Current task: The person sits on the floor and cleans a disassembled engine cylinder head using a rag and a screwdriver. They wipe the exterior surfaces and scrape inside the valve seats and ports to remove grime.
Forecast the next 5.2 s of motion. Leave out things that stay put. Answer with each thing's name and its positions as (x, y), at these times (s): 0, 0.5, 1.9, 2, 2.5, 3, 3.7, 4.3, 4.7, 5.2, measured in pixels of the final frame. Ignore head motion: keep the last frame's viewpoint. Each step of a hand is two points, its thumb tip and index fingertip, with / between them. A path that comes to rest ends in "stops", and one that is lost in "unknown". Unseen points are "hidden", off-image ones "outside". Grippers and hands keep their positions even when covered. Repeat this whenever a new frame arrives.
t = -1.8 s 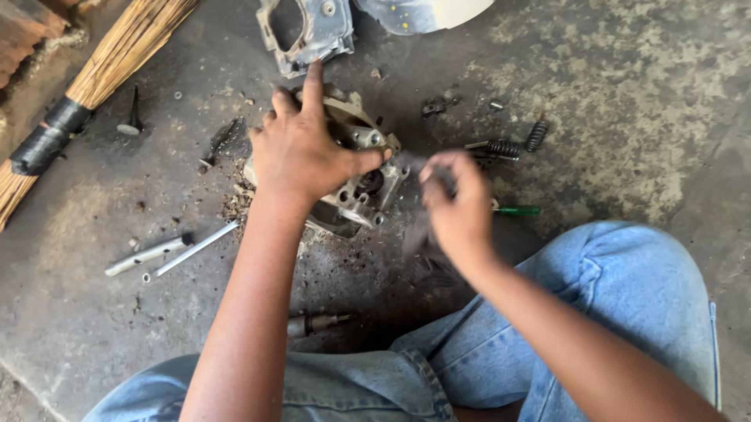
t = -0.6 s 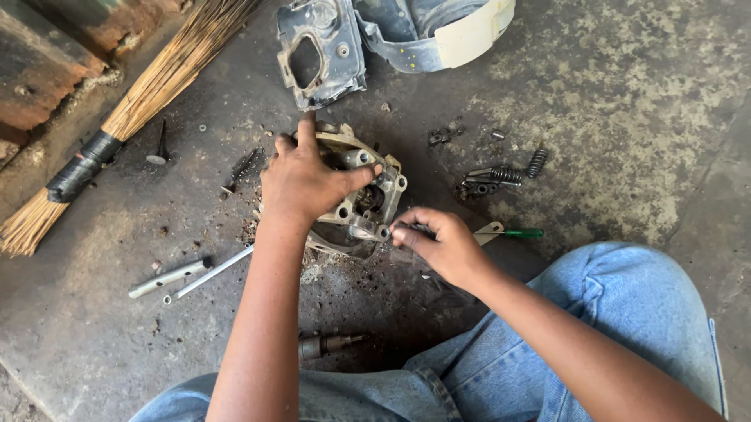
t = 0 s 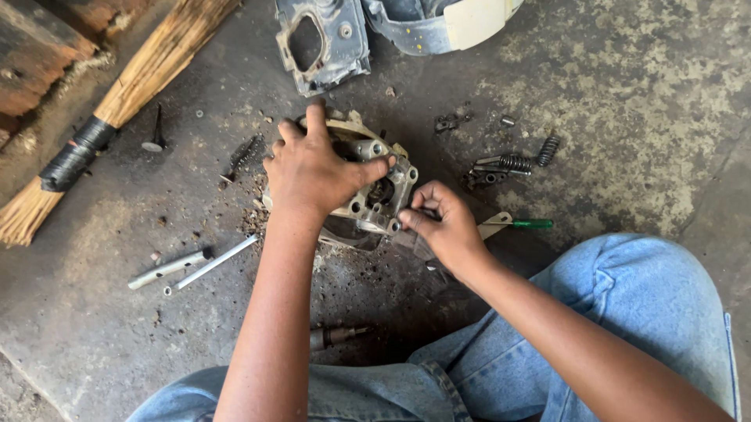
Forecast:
right hand: (401, 217)/(411, 212) (403, 228)/(406, 215) (415, 207)/(412, 201) (407, 220)/(404, 212) (416, 211)/(412, 202) (413, 218)/(409, 210) (417, 204)/(416, 194) (418, 207)/(414, 200) (414, 211)/(413, 201) (409, 220)/(406, 214)

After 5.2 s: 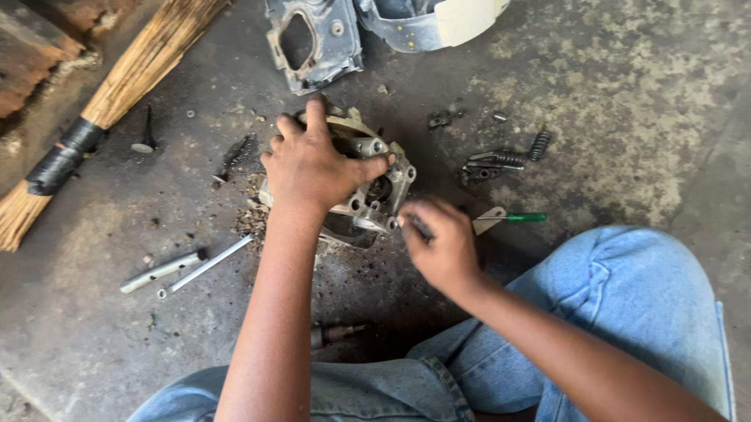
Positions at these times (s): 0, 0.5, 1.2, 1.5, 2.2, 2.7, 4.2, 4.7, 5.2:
metal engine cylinder head: (350, 183) (354, 185) (321, 184) (319, 179) (336, 179) (335, 181) (338, 185) (343, 189) (345, 191)
dark grey rag: (417, 231) (416, 238) (445, 235) (443, 232) (440, 241) (437, 237) (433, 240) (436, 258) (433, 262)
left hand: (391, 167)/(312, 93) (395, 171)/(322, 100) (329, 160)/(279, 120) (324, 156)/(277, 115) (353, 164)/(296, 110) (350, 165)/(296, 114) (368, 161)/(295, 115) (379, 164)/(294, 124) (384, 167)/(291, 121)
right hand: (407, 212)/(404, 206) (407, 223)/(405, 210) (449, 177)/(448, 174) (449, 177)/(447, 174) (429, 194)/(427, 192) (422, 209)/(416, 185) (371, 291)/(373, 284) (402, 229)/(408, 222) (410, 234)/(406, 222)

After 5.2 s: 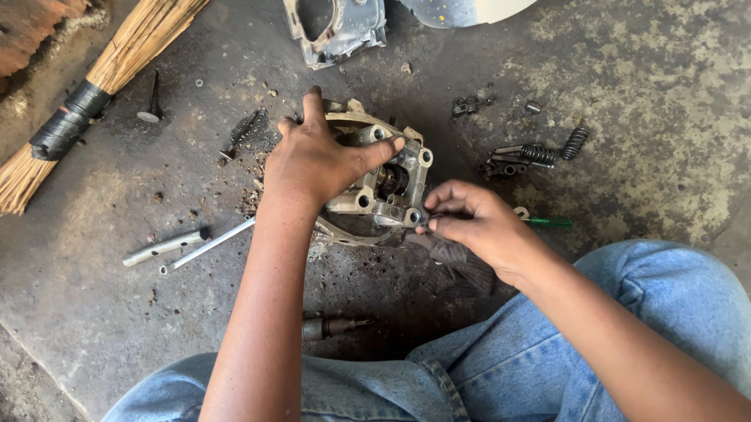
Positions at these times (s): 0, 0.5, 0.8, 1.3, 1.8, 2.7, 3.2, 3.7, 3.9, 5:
dark grey rag: (455, 260) (444, 255) (435, 252) (442, 257) (452, 258) (432, 254) (430, 252) (433, 247) (427, 248) (429, 253)
right hand: (432, 228)/(428, 214) (423, 225)/(414, 228) (421, 218)/(411, 226) (423, 222)/(425, 226) (423, 222)/(433, 218) (420, 222)/(423, 219) (418, 221)/(419, 222) (426, 218)/(428, 220) (429, 216)/(431, 217) (429, 213)/(440, 217)

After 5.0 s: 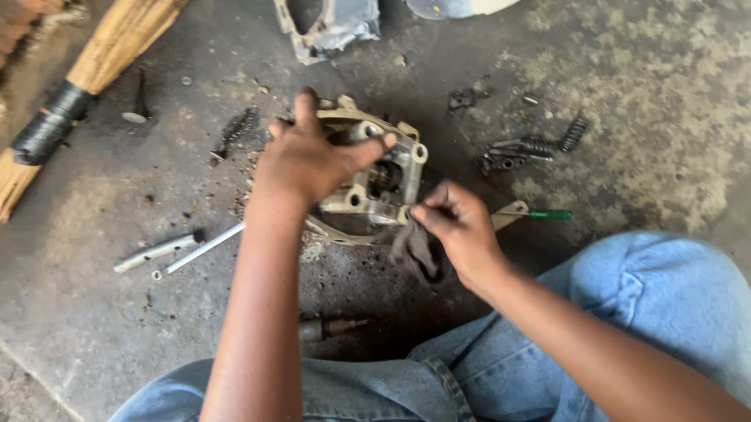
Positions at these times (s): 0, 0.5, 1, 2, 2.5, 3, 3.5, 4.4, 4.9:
metal engine cylinder head: (354, 175) (344, 176) (345, 172) (350, 172) (356, 177) (357, 176) (356, 180) (394, 177) (367, 181)
dark grey rag: (420, 250) (422, 240) (435, 223) (418, 243) (422, 245) (441, 248) (428, 228) (439, 235) (452, 229)
left hand: (396, 145)/(293, 88) (389, 148)/(295, 94) (391, 140)/(288, 92) (362, 113)/(292, 94) (347, 120)/(294, 134) (345, 116)/(297, 129) (336, 101)/(300, 128) (387, 95)/(342, 120) (341, 102)/(310, 134)
right hand: (418, 210)/(429, 213) (419, 199)/(432, 204) (443, 170)/(453, 177) (400, 196)/(399, 221) (426, 219)/(421, 230) (443, 238)/(439, 241) (421, 215)/(411, 196) (453, 170)/(457, 181) (453, 184)/(437, 182)

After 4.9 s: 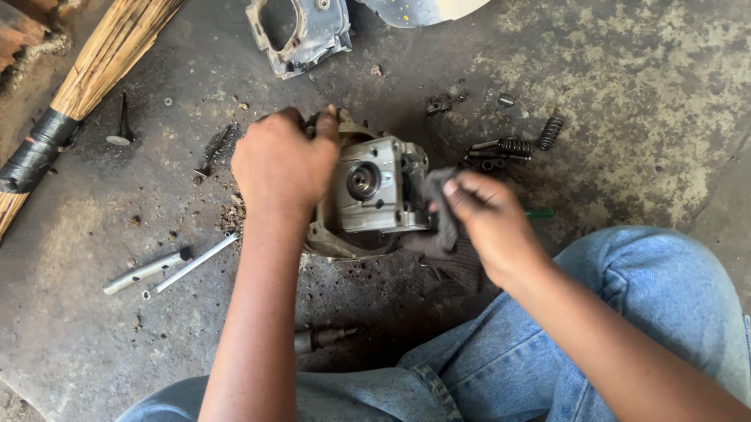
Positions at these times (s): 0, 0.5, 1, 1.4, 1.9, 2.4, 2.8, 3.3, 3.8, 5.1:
metal engine cylinder head: (361, 190) (349, 185) (351, 184) (354, 186) (373, 187) (356, 183) (341, 186) (330, 184) (318, 187) (318, 186)
dark grey rag: (448, 234) (406, 229) (414, 227) (433, 244) (437, 236) (451, 224) (449, 229) (405, 216) (448, 228) (456, 224)
left hand: (332, 113)/(304, 144) (313, 111)/(294, 131) (316, 108)/(300, 125) (321, 110)/(300, 134) (349, 109)/(321, 137) (325, 104)/(301, 133) (297, 114)/(283, 129) (284, 109)/(278, 130) (265, 116)/(263, 129) (260, 112)/(251, 127)
right hand: (448, 190)/(433, 188) (383, 239)/(392, 215) (404, 212)/(404, 210) (413, 226)/(408, 224) (436, 173)/(430, 196) (470, 156)/(453, 158) (448, 174)/(442, 169) (399, 223)/(393, 211) (392, 290)/(371, 267) (380, 223)/(379, 213)

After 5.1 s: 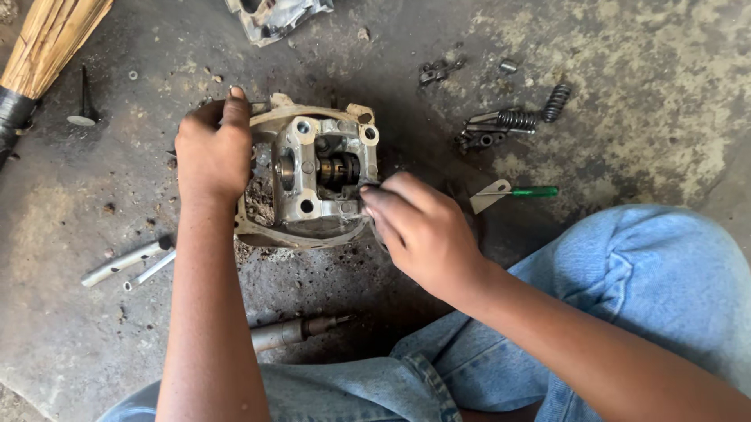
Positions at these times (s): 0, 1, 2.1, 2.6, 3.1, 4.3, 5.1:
dark grey rag: (452, 211) (384, 199) (388, 233) (428, 233) (399, 209) (402, 221) (396, 201)
left hand: (236, 91)/(229, 108) (237, 90)/(232, 117) (234, 98)/(230, 129) (231, 97)/(229, 130) (232, 94)/(229, 125) (230, 94)/(229, 126) (224, 81)/(228, 115)
right hand: (369, 212)/(368, 201) (370, 203)/(373, 198) (381, 206)/(368, 191) (416, 160)/(414, 154) (379, 205)/(372, 190) (367, 226)/(366, 219) (367, 200)/(374, 194)

